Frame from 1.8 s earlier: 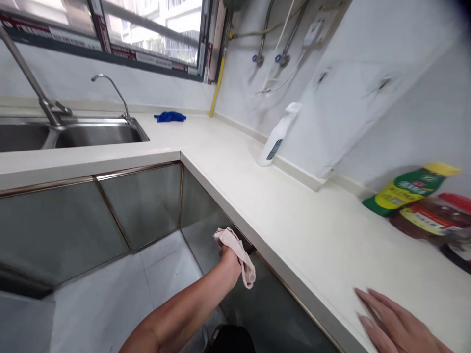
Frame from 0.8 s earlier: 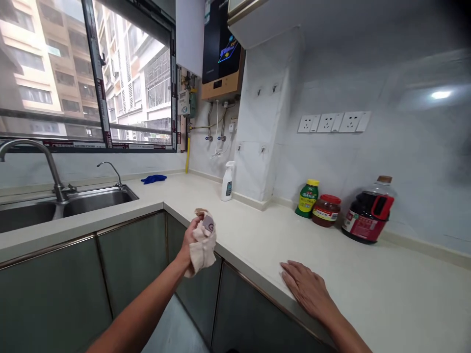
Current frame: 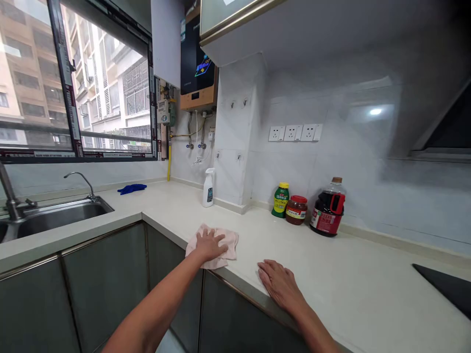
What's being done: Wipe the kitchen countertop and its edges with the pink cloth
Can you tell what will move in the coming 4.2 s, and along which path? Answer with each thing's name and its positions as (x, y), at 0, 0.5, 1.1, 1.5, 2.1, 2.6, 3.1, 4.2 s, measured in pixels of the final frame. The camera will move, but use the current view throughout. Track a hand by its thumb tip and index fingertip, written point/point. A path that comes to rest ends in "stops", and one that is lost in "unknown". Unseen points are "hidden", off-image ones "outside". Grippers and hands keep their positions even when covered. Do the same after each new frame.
pink cloth: (215, 246) (245, 266) (247, 266) (245, 267) (236, 255) (239, 259) (236, 255) (237, 264)
left hand: (229, 248)/(225, 237) (265, 298)/(261, 264) (257, 300)/(262, 277) (257, 270)/(262, 271) (228, 215)/(228, 218) (242, 223)/(244, 221) (237, 220)/(237, 218) (225, 221)/(229, 225)
right hand: (262, 273)/(258, 268) (279, 259)/(275, 256) (281, 258)/(276, 260) (286, 258)/(280, 261) (284, 258)/(278, 263) (264, 263)/(264, 261) unknown

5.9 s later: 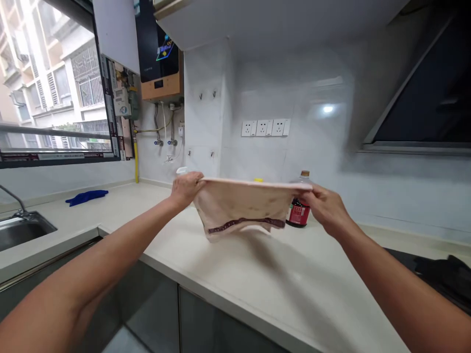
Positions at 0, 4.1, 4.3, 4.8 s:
pink cloth: (247, 206) (298, 332) outside outside
right hand: (301, 194)/(294, 193) (294, 349)/(263, 324) outside/(351, 351) outside/(374, 328)

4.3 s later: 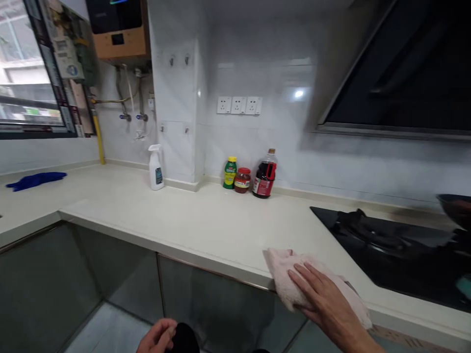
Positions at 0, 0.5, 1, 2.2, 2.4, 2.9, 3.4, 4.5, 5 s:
pink cloth: (313, 284) (324, 279) (314, 234) (410, 281) (389, 267) (338, 283) (459, 318) (333, 237) (300, 202)
right hand: (305, 300)/(288, 274) (308, 283)/(304, 259) (291, 224)/(297, 221) (379, 260)/(388, 257) (359, 248)/(369, 246) (324, 278)/(320, 267) (447, 315)/(450, 308) (320, 237)/(323, 230) (290, 200)/(295, 199)

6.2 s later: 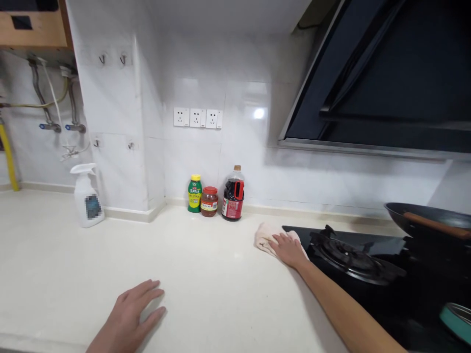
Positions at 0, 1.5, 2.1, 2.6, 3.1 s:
pink cloth: (277, 242) (210, 321) (238, 235) (184, 225) (137, 258)
left hand: (160, 312)/(162, 295) (162, 316)/(166, 289) (167, 330)/(169, 302) unknown
right hand: (270, 243)/(270, 237) (212, 345)/(209, 306) (228, 238)/(234, 230) (176, 229)/(182, 221) (125, 267)/(132, 250)

